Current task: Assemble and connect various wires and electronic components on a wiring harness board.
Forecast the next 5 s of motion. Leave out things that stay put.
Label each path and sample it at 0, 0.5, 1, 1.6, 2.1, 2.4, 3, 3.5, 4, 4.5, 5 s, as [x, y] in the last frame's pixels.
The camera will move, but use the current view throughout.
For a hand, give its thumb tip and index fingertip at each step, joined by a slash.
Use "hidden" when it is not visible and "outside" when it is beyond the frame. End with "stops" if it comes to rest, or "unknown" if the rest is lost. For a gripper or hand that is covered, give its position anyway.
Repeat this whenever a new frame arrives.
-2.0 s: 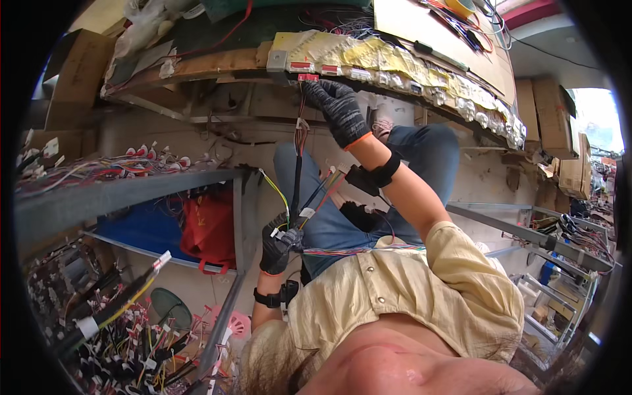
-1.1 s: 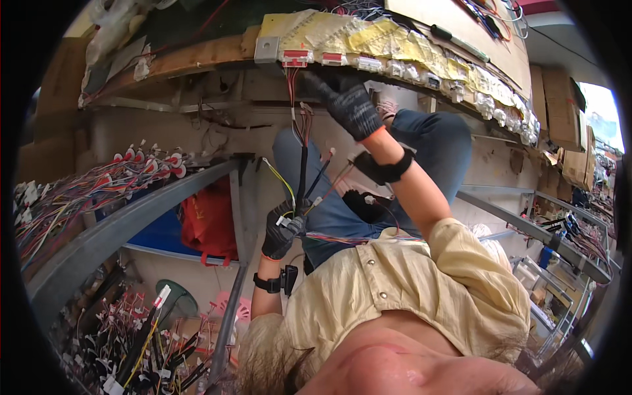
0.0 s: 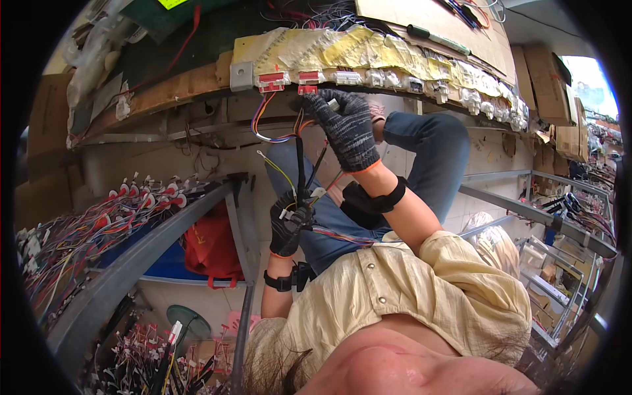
multicolored wiring harness with connectors: [301, 188] [302, 184] [306, 182] [315, 181] [316, 183] [318, 182] [301, 192] [323, 184] [329, 174] [332, 169] [350, 168]
left hand: [303, 207]/[307, 194] [302, 204]/[308, 193] [305, 204]/[307, 191] [313, 201]/[315, 186] [306, 198]/[312, 186] [311, 196]/[316, 185] [286, 194]/[299, 188] [305, 181]/[326, 183] [311, 176]/[330, 175] [325, 176]/[332, 168] [388, 199]/[387, 188]
right hand: [309, 101]/[303, 103] [309, 99]/[305, 100] [334, 113]/[323, 99] [349, 99]/[339, 107] [343, 94]/[335, 100] [342, 94]/[333, 102] [403, 132]/[404, 125] [357, 111]/[348, 113] [370, 95]/[346, 100] [383, 135]/[370, 120] [411, 104]/[403, 106]

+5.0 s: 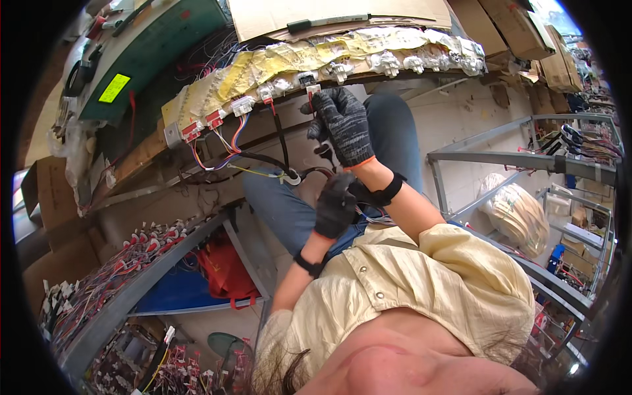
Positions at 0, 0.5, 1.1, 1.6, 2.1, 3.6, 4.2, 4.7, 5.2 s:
multicolored wiring harness with connectors: [294, 175] [294, 179] [299, 166] [313, 155] [313, 153] [314, 149] [378, 162] [385, 180] [368, 171]
left hand: [352, 192]/[350, 181] [384, 193]/[385, 176] [353, 176]/[359, 173] [275, 162]/[295, 159] [295, 157]/[313, 160] [337, 191]/[334, 182] [389, 175]/[389, 163] [380, 188]/[377, 184] [356, 171]/[352, 157]
right hand: [319, 97]/[316, 102] [316, 99]/[314, 105] [316, 98]/[314, 106] [310, 94]/[308, 104] [311, 100]/[311, 105] [344, 92]/[329, 96] [419, 193]/[408, 194] [362, 240]/[350, 227] [401, 167]/[397, 163]

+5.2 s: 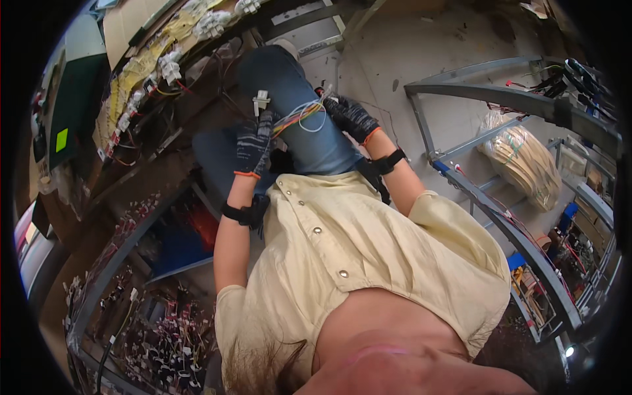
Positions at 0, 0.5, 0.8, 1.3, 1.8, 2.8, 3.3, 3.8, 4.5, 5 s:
multicolored wiring harness with connectors: [284, 122] [274, 116] [260, 110] [260, 86] [259, 77] [228, 98] [238, 104] [216, 94] [205, 93] [199, 90]
left hand: [269, 126]/[264, 111] [253, 114]/[242, 98] [240, 105]/[246, 96] [235, 74]/[223, 68] [236, 54]/[222, 57] [340, 105]/[319, 79] [313, 93]/[311, 80] [302, 64]/[295, 44] [301, 43]/[299, 32] [360, 72]/[327, 17]
right hand: [326, 110]/[327, 105] [287, 75]/[283, 57] [272, 47]/[270, 29] [279, 38]/[280, 21] [289, 72]/[288, 80] [300, 113]/[291, 108] [344, 80]/[346, 56] [300, 27]/[312, 21] [295, 27]/[311, 26] [353, 65]/[338, 59]

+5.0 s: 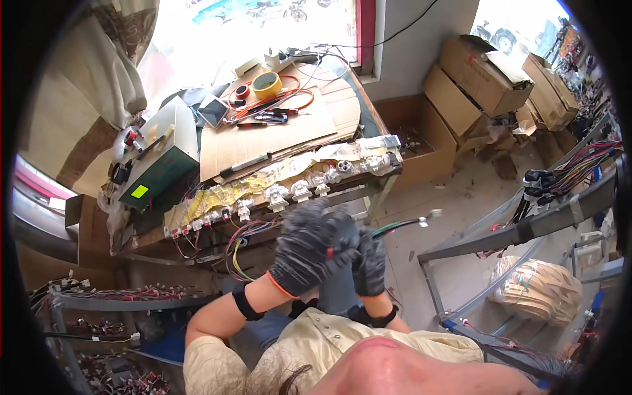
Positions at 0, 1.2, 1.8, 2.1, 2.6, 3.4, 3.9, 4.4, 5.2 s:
multicolored wiring harness with connectors: [259, 237] [280, 244] [304, 243] [306, 239] [303, 240] [295, 240] [295, 241] [293, 237] [292, 233]
left hand: [354, 247]/[338, 211] [394, 270]/[379, 279] [352, 254]/[361, 255] [348, 254]/[358, 251] [342, 256]/[352, 249] [347, 258]/[345, 240] [349, 254]/[348, 237] [356, 246]/[356, 230] [350, 245]/[350, 231]
right hand: [358, 242]/[349, 237] [388, 247]/[385, 241] [418, 187]/[412, 185] [413, 180]/[400, 178] [397, 177]/[388, 181] [380, 182]/[372, 185] [379, 182]/[372, 185] [362, 192]/[357, 190] [368, 181]/[366, 183]

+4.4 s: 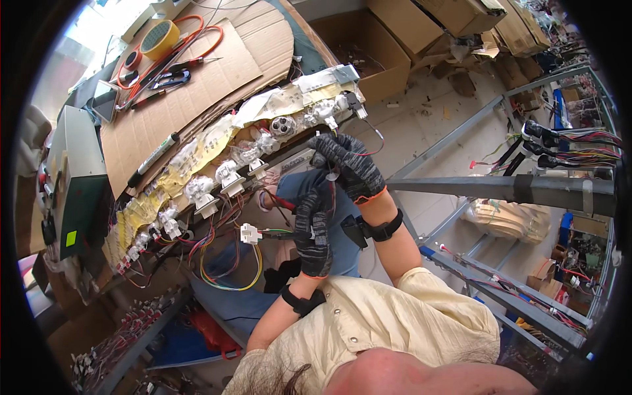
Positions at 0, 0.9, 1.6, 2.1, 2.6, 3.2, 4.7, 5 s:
multicolored wiring harness with connectors: [242, 227] [238, 222] [241, 222] [230, 238] [223, 235] [222, 235] [195, 281] [186, 283]
left hand: [321, 214]/[317, 193] [313, 214]/[309, 195] [299, 230]/[285, 217] [310, 227]/[311, 215] [324, 224]/[307, 199] [324, 216]/[317, 186] [172, 235]/[174, 237] [162, 235]/[166, 238]
right hand: [318, 149]/[309, 146] [324, 133]/[321, 135] [322, 128]/[321, 130] [296, 179]/[296, 175] [295, 179]/[290, 168] [303, 138]/[305, 117] [308, 109]/[309, 97] [306, 111]/[305, 99]

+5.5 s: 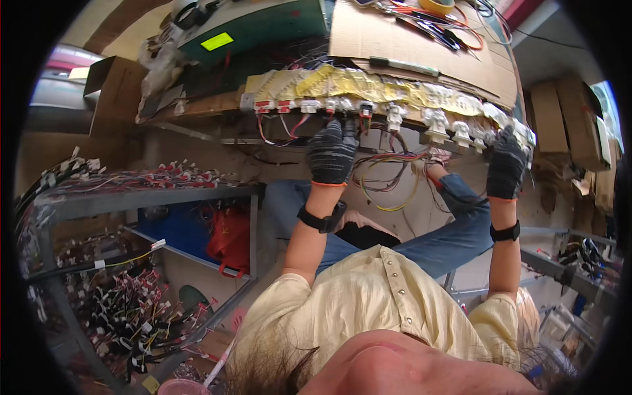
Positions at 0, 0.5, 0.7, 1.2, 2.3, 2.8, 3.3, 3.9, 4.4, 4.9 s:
multicolored wiring harness with connectors: [390, 163] [380, 169] [399, 188] [399, 188] [361, 178] [391, 157] [372, 156] [368, 225] [398, 226] [431, 240]
black-capped marker pen: [403, 67] [403, 67] [403, 67] [433, 122] [395, 106] [383, 66] [389, 63] stops
left hand: [346, 125]/[335, 132] [336, 140]/[330, 132] [364, 79]/[365, 59] [377, 145]/[390, 134] [353, 145]/[352, 132] [366, 68]/[362, 46] [331, 143]/[330, 131] [301, 260]/[306, 253] [322, 220]/[311, 201] [353, 257]/[352, 230]
right hand: [503, 138]/[506, 127] [500, 141]/[509, 127] [474, 157]/[478, 136] [414, 126]/[400, 131] [364, 117]/[370, 124] [359, 149]/[360, 142] [344, 176]/[348, 170] [406, 220]/[406, 202] [486, 114]/[490, 117] [538, 202]/[511, 182]

